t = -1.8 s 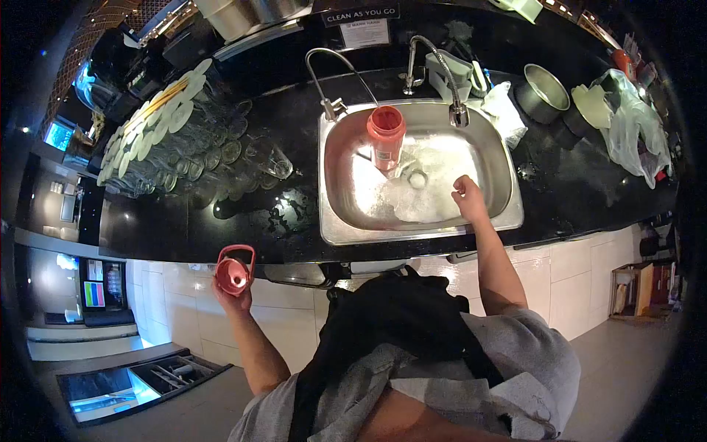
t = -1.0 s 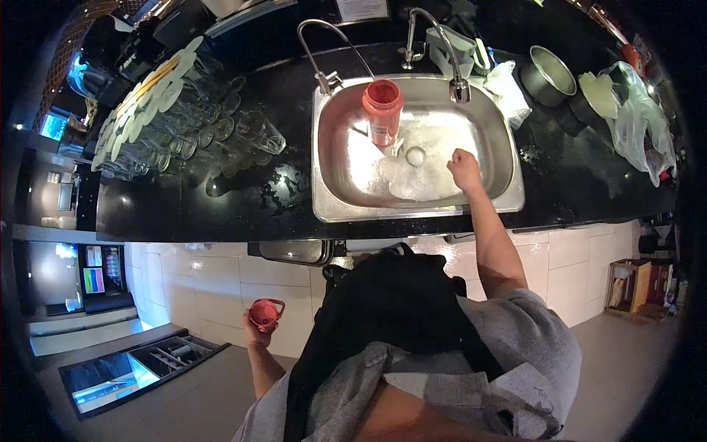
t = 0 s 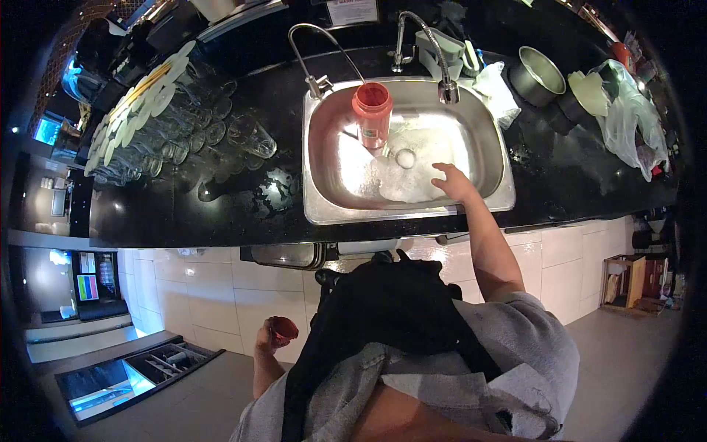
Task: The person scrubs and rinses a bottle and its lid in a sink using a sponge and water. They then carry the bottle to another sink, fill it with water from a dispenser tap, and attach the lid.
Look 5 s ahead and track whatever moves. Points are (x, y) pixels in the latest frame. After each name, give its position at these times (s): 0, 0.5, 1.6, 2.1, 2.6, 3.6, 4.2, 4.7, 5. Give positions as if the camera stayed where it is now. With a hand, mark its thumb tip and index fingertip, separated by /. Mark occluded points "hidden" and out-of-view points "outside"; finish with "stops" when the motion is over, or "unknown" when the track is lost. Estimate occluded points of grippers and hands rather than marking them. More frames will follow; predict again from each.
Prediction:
red bottle lid with loop handle: (283, 329) (286, 329) (289, 346) (279, 330) (284, 317) (292, 325) stops
left hand: (270, 318)/(280, 318) (273, 316)/(282, 317) (272, 334)/(282, 331) (266, 318)/(277, 319) (276, 303)/(286, 308) (283, 311)/(291, 314) (283, 317)/(288, 318) stops
right hand: (432, 182)/(434, 166) (424, 181)/(426, 166) (324, 106)/(328, 80) (323, 150)/(322, 125) (414, 180)/(405, 170) (404, 188)/(398, 177) stops

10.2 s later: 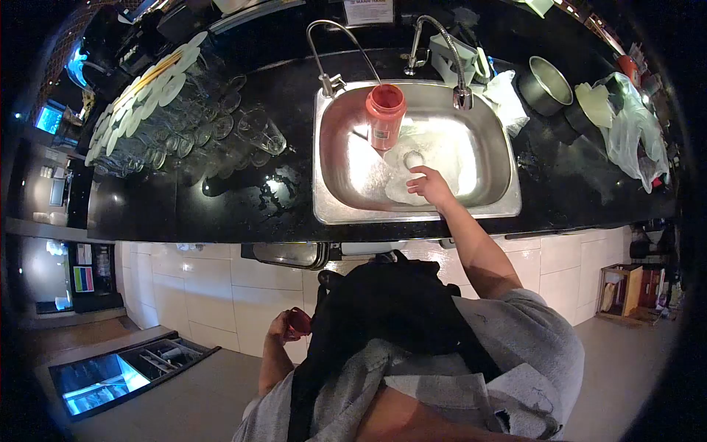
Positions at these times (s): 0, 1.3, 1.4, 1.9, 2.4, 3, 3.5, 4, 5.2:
red bottle lid with loop handle: (298, 323) (276, 322) (274, 322) (282, 326) (290, 324) stops
left hand: (289, 311)/(296, 314) (280, 312)/(265, 318) (276, 313)/(261, 319) (275, 307)/(283, 324) (283, 310)/(289, 317) (291, 314)/(295, 322) stops

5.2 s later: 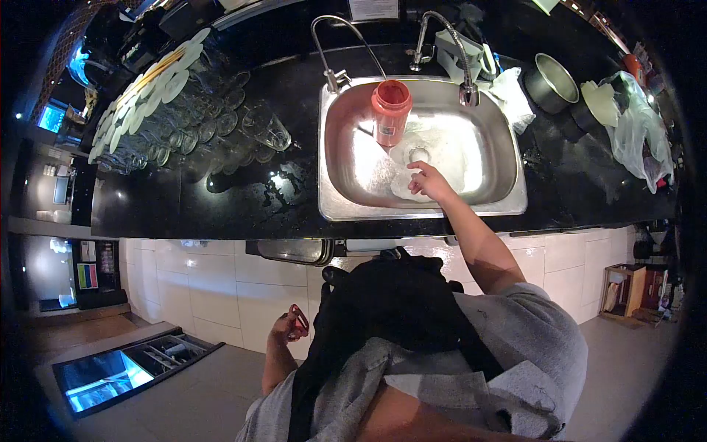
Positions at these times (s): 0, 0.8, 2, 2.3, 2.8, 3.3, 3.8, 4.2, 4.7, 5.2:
red bottle lid with loop handle: (299, 323) (301, 321) (301, 320) (301, 320) (300, 321) (300, 320) (292, 328) (295, 341) (284, 328) (278, 332)
left hand: (297, 310)/(300, 320) (297, 308)/(301, 315) (297, 310)/(302, 315) (298, 308)/(303, 314) (296, 309)/(300, 314) (295, 307)/(301, 316) (289, 317)/(292, 324) (294, 329)/(295, 334) (282, 317)/(284, 323) (275, 319)/(279, 325)
right hand: (415, 177)/(408, 168) (422, 177)/(413, 177) (413, 179)/(405, 177) (405, 175)/(405, 180) (406, 180)/(405, 180) (408, 176)/(403, 176) (350, 124)/(356, 100) (341, 112)/(358, 94) (337, 101)/(351, 74) (336, 88)/(351, 77)

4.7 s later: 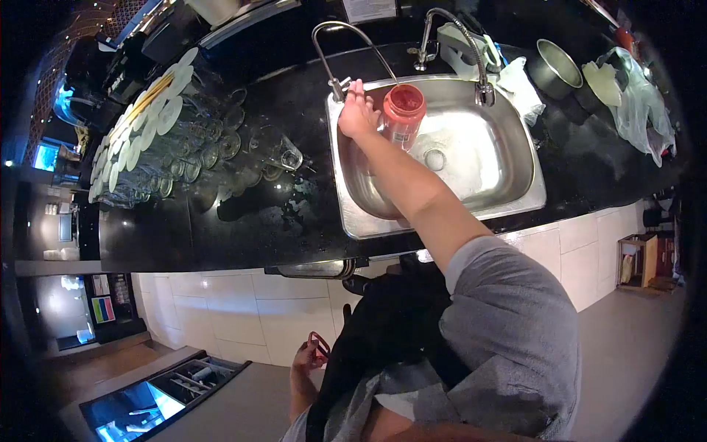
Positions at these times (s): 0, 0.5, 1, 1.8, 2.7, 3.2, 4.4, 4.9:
red bottle lid with loop handle: (318, 349) (312, 353) (306, 356) (242, 302) (422, 100) (420, 99) (413, 96) (403, 102)
left hand: (315, 339)/(317, 344) (307, 340)/(311, 345) (301, 346)/(306, 349) (228, 303)/(230, 285) (415, 119)/(422, 79) (431, 112)/(407, 84) (396, 114)/(424, 99) (422, 91)/(388, 78)
right hand: (346, 111)/(358, 82) (345, 98)/(358, 85) (346, 96)/(357, 84) (329, 93)/(345, 70) (394, 127)/(423, 102) stops

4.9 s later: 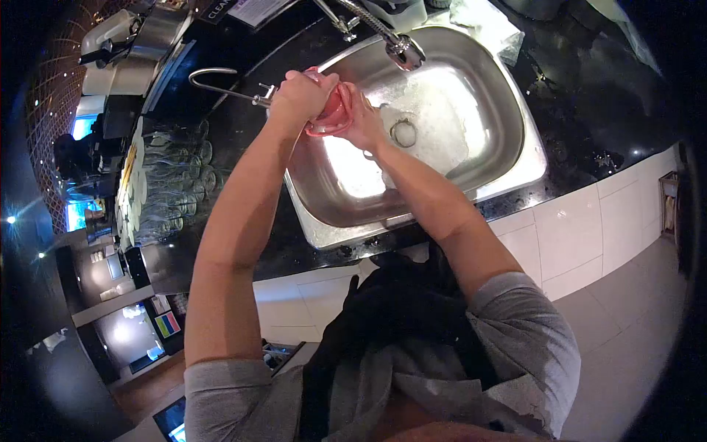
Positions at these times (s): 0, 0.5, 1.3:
left hand: (334, 77)/(300, 75) (314, 111)/(328, 67) (331, 104)/(331, 82)

